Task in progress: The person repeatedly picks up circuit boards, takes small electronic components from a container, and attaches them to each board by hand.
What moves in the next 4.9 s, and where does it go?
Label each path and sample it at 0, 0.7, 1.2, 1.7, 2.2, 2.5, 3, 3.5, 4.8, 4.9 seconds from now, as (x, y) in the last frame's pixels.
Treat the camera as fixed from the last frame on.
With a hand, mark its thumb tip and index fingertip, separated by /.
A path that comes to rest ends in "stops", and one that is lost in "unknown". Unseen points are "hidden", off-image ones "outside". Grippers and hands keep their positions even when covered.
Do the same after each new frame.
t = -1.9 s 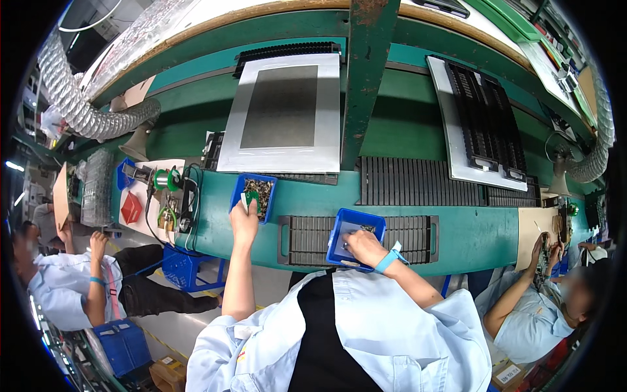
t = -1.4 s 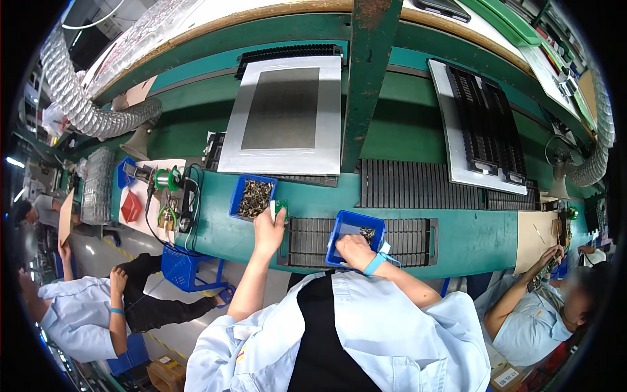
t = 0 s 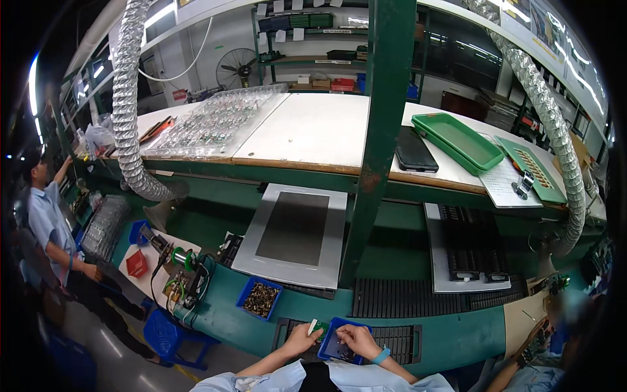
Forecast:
small green circuit board with white edge: (318, 328) (310, 334) (312, 339) (314, 341) (316, 337) (317, 338) (320, 340) (326, 346) (393, 373) (390, 373)
left hand: (320, 332)/(317, 335) (316, 337)/(312, 341) (314, 341)/(309, 345) (314, 343)/(311, 346) (316, 341)/(311, 345) (316, 342)/(310, 345) (320, 343)/(312, 346) (324, 352)/(317, 353) (389, 364)/(385, 370) (387, 366)/(377, 372)
right hand: (343, 334)/(340, 334) (474, 319)/(498, 290) (463, 291)/(505, 208) (408, 220)/(428, 164) (408, 222)/(426, 179) (423, 218)/(442, 179) (444, 215)/(463, 180) (459, 216)/(477, 185) (390, 228)/(406, 208) (389, 229)/(403, 210)

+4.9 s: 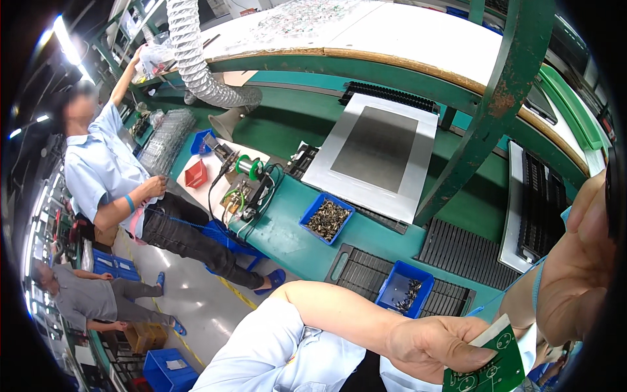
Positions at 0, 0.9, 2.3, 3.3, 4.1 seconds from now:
small green circuit board with white edge: (487, 365) (486, 368) (408, 262) (402, 264) (354, 226)
left hand: (486, 355)/(474, 360) (492, 359)/(465, 374) (414, 262)/(414, 262) (409, 273)/(407, 270) (361, 231)/(359, 227)
right hand: (529, 170)/(547, 152) (530, 181)/(544, 171) (470, 259)/(463, 256) (418, 277)/(415, 278) (395, 288)/(398, 291)

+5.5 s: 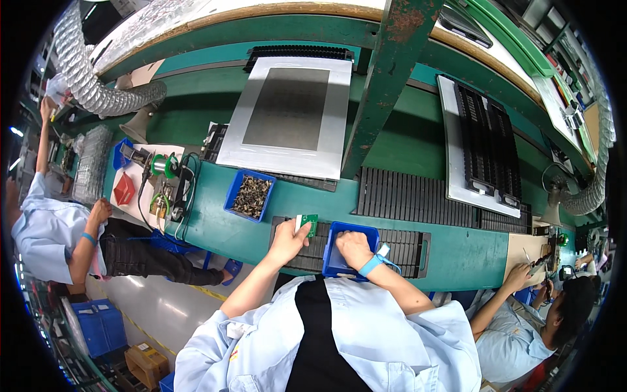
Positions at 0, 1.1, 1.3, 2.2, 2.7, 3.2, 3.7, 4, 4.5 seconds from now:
small green circuit board with white edge: (308, 224) (330, 239) (328, 238) (330, 246) (242, 190) (274, 206) (330, 236) stops
left hand: (308, 227)/(308, 235) (334, 244)/(333, 248) (335, 245)/(334, 247) (335, 254)/(335, 253) (247, 198)/(245, 197) (275, 210)/(277, 210) (333, 238)/(335, 239) (335, 241)/(336, 240) (336, 245)/(335, 244)
right hand: (345, 240)/(348, 240) (345, 247)/(345, 250) (346, 248)/(347, 251) (342, 254)/(344, 255) (357, 238)/(359, 240) (354, 241)/(355, 240) (350, 240)/(348, 240) (347, 241)/(347, 242) (345, 245)/(346, 248)

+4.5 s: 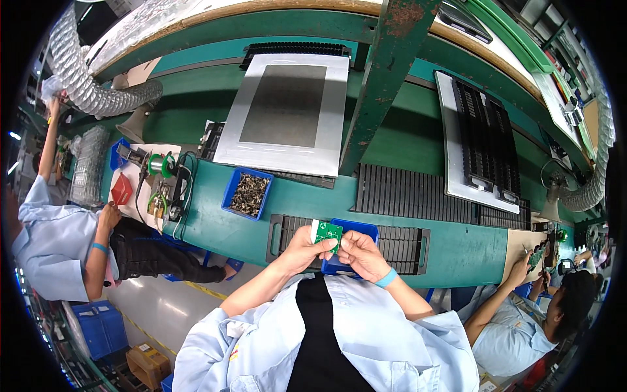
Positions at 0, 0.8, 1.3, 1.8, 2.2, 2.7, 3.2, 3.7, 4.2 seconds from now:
small green circuit board with white edge: (327, 235) (230, 187) (285, 209) (329, 232) (332, 232) (330, 235) (288, 208) (245, 195) (274, 205)
left hand: (334, 242)/(333, 241) (232, 195)/(229, 197) (285, 211)/(288, 215) (330, 233)/(331, 238) (335, 233)/(337, 237) (338, 241)/(336, 241) (297, 213)/(294, 210) (247, 199)/(245, 205) (276, 210)/(273, 215)

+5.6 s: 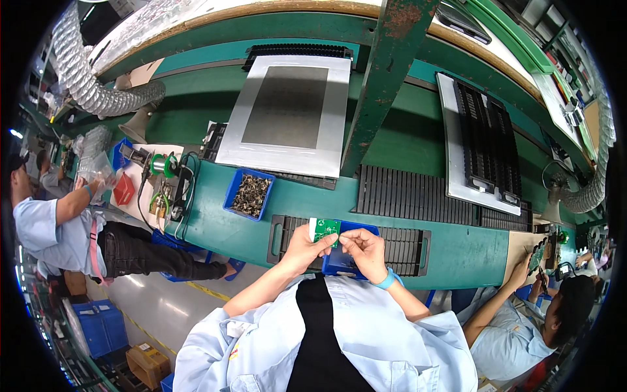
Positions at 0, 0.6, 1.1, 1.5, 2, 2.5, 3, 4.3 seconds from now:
small green circuit board with white edge: (325, 230) (325, 238) (237, 189) (276, 205) (331, 235) (332, 236) (329, 234) (260, 195)
left hand: (333, 237)/(332, 238) (330, 244)/(327, 242) (241, 194)/(238, 195) (278, 209)/(278, 211) (332, 238)/(332, 240) (339, 243)/(337, 244) (337, 242)/(336, 242) (261, 200)/(260, 201)

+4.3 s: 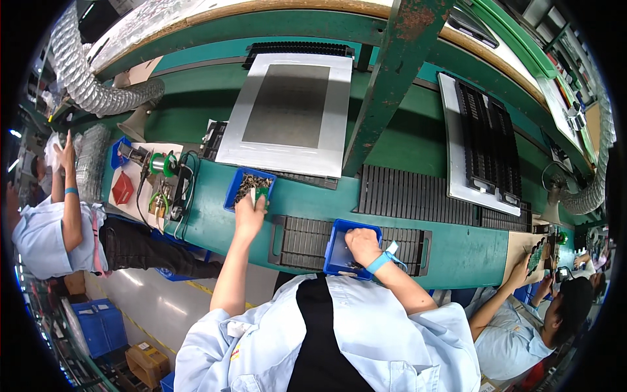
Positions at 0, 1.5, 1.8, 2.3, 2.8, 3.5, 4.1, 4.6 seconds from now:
small green circuit board with white edge: (260, 195) (334, 237) (333, 238) (332, 241) (233, 183) (333, 229) (332, 234) (265, 189)
left hand: (261, 200)/(260, 201) (340, 244)/(340, 243) (340, 247)/(338, 245) (336, 247)/(335, 243) (238, 187)/(234, 190) (335, 228)/(337, 231) (339, 243)/(338, 239) (273, 194)/(271, 192)
right hand: (351, 238)/(354, 238) (350, 249)/(351, 247) (348, 250)/(347, 250) (344, 245)/(344, 247) (347, 237)/(346, 235) (350, 236)/(348, 234) (346, 245)/(344, 245) (352, 235)/(354, 239)

